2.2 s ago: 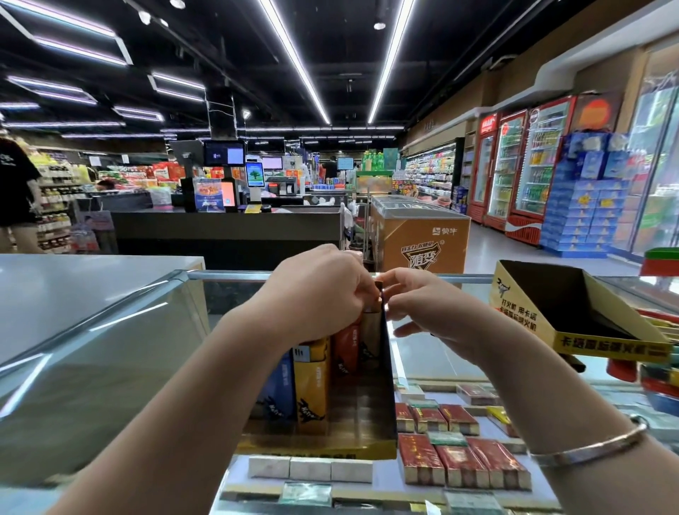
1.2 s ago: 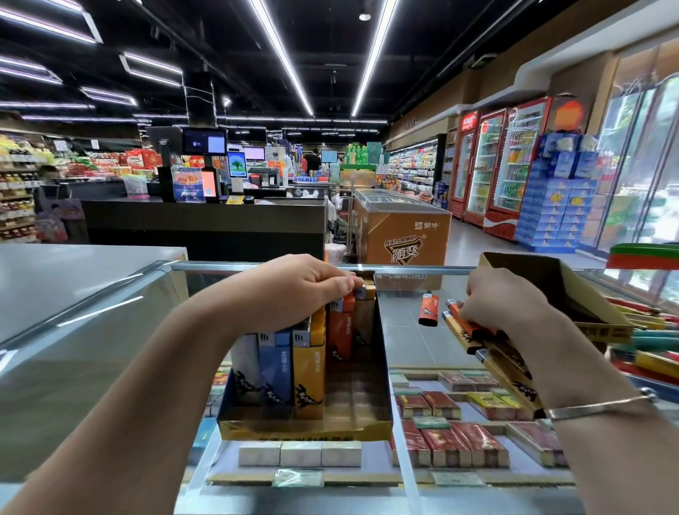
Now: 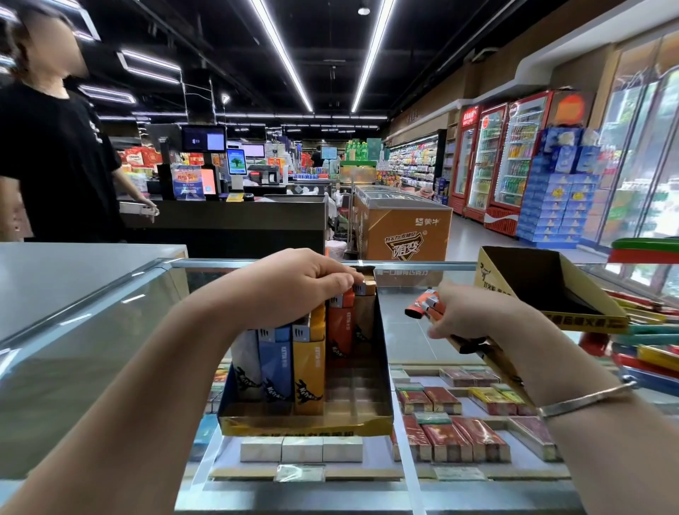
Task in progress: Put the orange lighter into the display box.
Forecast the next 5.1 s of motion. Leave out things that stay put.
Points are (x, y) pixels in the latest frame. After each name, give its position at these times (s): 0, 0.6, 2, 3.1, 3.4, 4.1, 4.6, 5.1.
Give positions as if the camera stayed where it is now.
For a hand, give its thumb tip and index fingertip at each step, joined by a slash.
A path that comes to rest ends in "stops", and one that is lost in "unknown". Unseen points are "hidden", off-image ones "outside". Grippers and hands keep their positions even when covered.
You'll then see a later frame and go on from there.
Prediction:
orange lighter: (421, 305) (408, 294) (417, 308) (339, 318) (340, 325) (340, 334) stops
orange lighter: hidden hidden (429, 287) (421, 244) (420, 243) (416, 231) (392, 231) (421, 222)
orange lighter: hidden hidden (462, 328) (423, 296) (421, 296) (426, 283) (421, 288) (434, 277)
brown lighter: hidden hidden hidden hidden hidden (402, 288) (394, 305) (366, 273)
left hand: (354, 276)/(369, 285) (355, 276)/(370, 284) (360, 282)/(376, 283) (355, 296)/(368, 285) (362, 296)/(373, 288) (349, 248)/(362, 246) (392, 272)/(398, 250) (366, 261)/(379, 244)
right hand: (426, 330)/(437, 305) (401, 309)/(408, 290) (405, 323)/(415, 303) (375, 278)/(382, 270) (374, 280)/(380, 271) (392, 288)/(384, 255) (386, 305)/(369, 238) (398, 275)/(392, 241)

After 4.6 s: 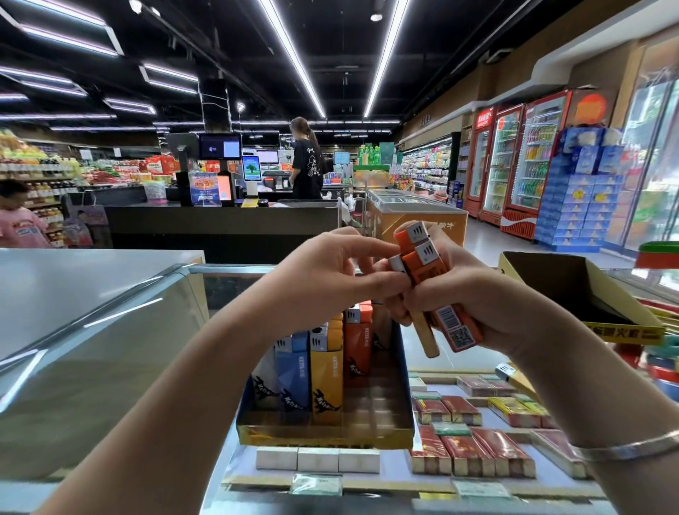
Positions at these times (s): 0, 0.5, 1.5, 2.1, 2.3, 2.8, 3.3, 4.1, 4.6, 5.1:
orange lighter: (412, 238) (441, 228) (440, 236) (442, 238) (417, 266) (409, 291) (404, 299) (358, 339) (358, 358) (360, 355)
orange lighter: (443, 297) (455, 286) (449, 291) (459, 288) (459, 302) (450, 306) (451, 298) stops
brown lighter: (418, 316) (387, 282) (389, 320) (389, 334) stops
left hand: (413, 281)/(418, 257) (385, 269)/(398, 251) (398, 287)/(408, 293) (374, 258)/(390, 252) (407, 267)/(420, 238) (399, 262)/(411, 240) (397, 267)/(396, 257) (389, 334)/(379, 319) (390, 328)/(382, 316) (400, 294)/(409, 270)
right hand: (406, 313)/(387, 245) (417, 283)/(410, 248) (407, 284)/(409, 255) (424, 285)/(400, 256) (422, 307)/(412, 297) (417, 314)/(383, 293) (421, 299)/(385, 285) (416, 294)/(402, 273) (413, 294)/(400, 275) (398, 294)/(389, 268)

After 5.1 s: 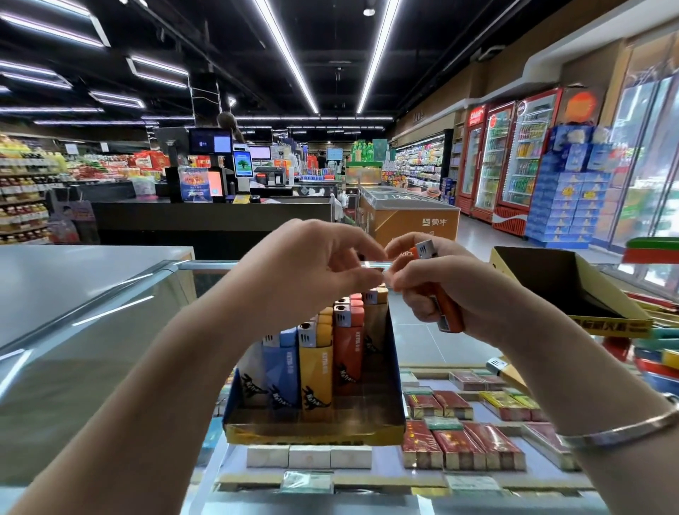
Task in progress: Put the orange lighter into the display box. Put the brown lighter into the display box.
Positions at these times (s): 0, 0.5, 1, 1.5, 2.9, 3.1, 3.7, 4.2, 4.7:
orange lighter: (439, 290) (430, 320) (410, 290) (373, 295) (354, 364) stops
left hand: (390, 288)/(400, 263) (419, 289)/(433, 267) (392, 283)/(396, 263) (375, 275)/(373, 265) (382, 335)/(384, 279) (387, 329)/(381, 277) (397, 314)/(386, 276) (396, 313)/(386, 283) (398, 311)/(388, 284)
right hand: (389, 289)/(380, 262) (386, 342)/(364, 316) (399, 307)/(381, 282) (374, 342)/(356, 268) (382, 339)/(358, 275) (380, 318)/(370, 273) (496, 381)/(499, 372) (542, 323)/(533, 332) (512, 333)/(529, 342)

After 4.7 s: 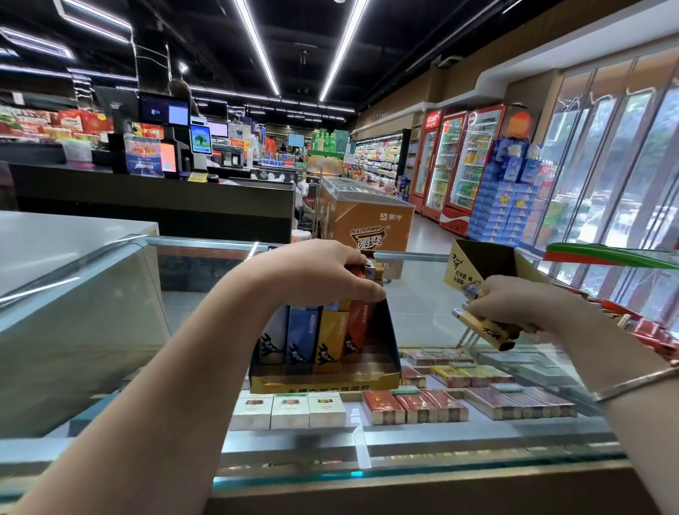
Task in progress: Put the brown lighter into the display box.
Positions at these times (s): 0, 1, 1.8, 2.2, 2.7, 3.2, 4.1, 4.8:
brown lighter: hidden hidden (387, 248) (397, 251) (380, 283) (377, 302) stops
brown lighter: hidden hidden (397, 249) (410, 241) (410, 260) (407, 262) (387, 259) (405, 277)
brown lighter: hidden hidden (411, 251) (425, 249) (420, 266) (417, 267) (408, 264) (431, 261)
brown lighter: hidden hidden (426, 248) (442, 252) (433, 276) (430, 277) (422, 267) (442, 269)
left hand: (390, 285)/(376, 264) (389, 284)/(377, 261) (382, 246)/(374, 228) (387, 236)/(388, 213) (384, 270)/(400, 253) (384, 271)/(398, 265) (383, 245)/(386, 237) (393, 256)/(408, 237)
right hand: (468, 309)/(481, 316) (461, 328)/(458, 318) (374, 259)/(380, 239) (387, 250)/(389, 248) (393, 256)/(399, 252) (390, 259)/(395, 255) (380, 277)/(370, 253) (408, 269)/(401, 248)

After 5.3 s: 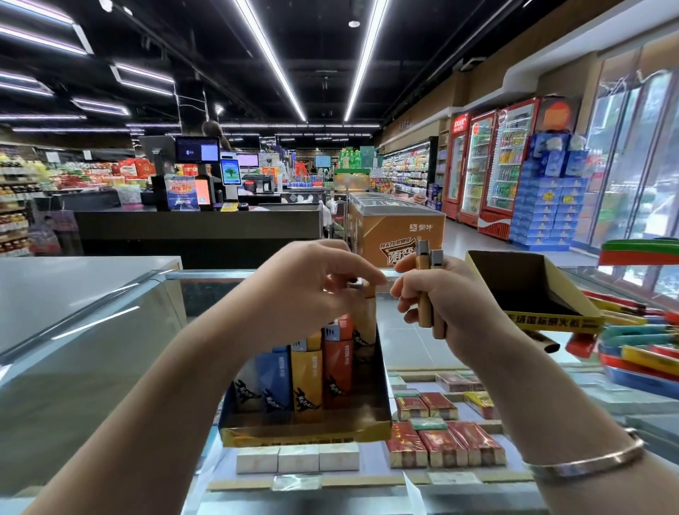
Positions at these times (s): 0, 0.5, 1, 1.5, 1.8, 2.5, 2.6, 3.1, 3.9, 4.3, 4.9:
brown lighter: (364, 315) (371, 341) (365, 343) (365, 343) (365, 343) hidden hidden hidden hidden hidden hidden
brown lighter: (424, 285) (424, 285) (404, 293) (369, 286) (359, 260) (367, 322) (368, 322) (367, 346) (366, 354) (366, 354) hidden
brown lighter: (438, 295) (438, 297) (422, 301) (389, 284) (419, 297) (428, 311) (428, 311) (429, 312) (426, 300) (391, 267) (372, 329)
left hand: (368, 298)/(397, 282) (386, 305)/(415, 303) (381, 292)/(395, 266) (380, 264)/(383, 253) (337, 230)/(353, 219) (367, 294)/(392, 281) (369, 299)/(395, 284) (382, 313)/(411, 307) (378, 280)/(377, 263) (407, 281)/(394, 256) (379, 299)/(395, 288)
right hand: (401, 296)/(392, 274) (400, 296)/(393, 275) (372, 301)/(364, 275) (345, 305)/(344, 278) (374, 269)/(360, 257) (382, 279)/(378, 286) (382, 280)/(376, 285) (382, 279)/(375, 286) (390, 295)/(379, 261) (374, 302)/(373, 247) (367, 290)/(357, 292)

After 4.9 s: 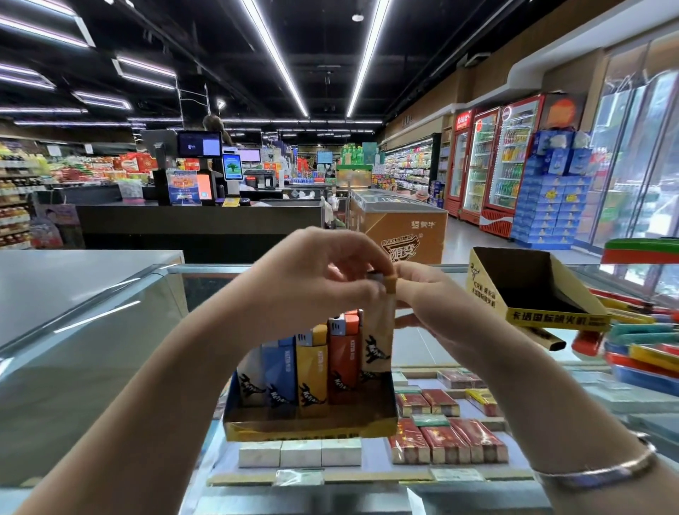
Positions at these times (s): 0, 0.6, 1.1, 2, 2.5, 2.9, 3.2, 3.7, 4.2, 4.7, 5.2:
brown lighter: (378, 324) (374, 360) (373, 361) (373, 361) (373, 361) (373, 361) hidden hidden hidden hidden hidden
brown lighter: (544, 339) (544, 339) (494, 322) (438, 304) (398, 279) (389, 298) (374, 344) (372, 364) (375, 375) (375, 361) (375, 361)
display box of colored lighters: (312, 368) (312, 368) (312, 368) (312, 368) (312, 368) (312, 368) (312, 368) (312, 368) (312, 368) (312, 368) (235, 364)
left hand: (386, 294)/(401, 283) (385, 333)/(394, 321) (389, 340)/(401, 297) (394, 340)/(399, 294) (396, 281)/(409, 256) (388, 301)/(407, 277) (384, 328)/(405, 307) (392, 350)/(412, 331) (397, 351)/(400, 327) (295, 340)/(264, 276) (206, 287)/(198, 280)
right hand: (372, 285)/(361, 288) (369, 280)/(364, 284) (496, 299)/(496, 299) (452, 336)/(441, 326) (391, 324)/(384, 314) (400, 349)/(369, 308) (395, 340)/(375, 303) (390, 341)/(372, 308) (383, 348)/(373, 302) (381, 385)/(358, 292) (281, 383)/(296, 295)

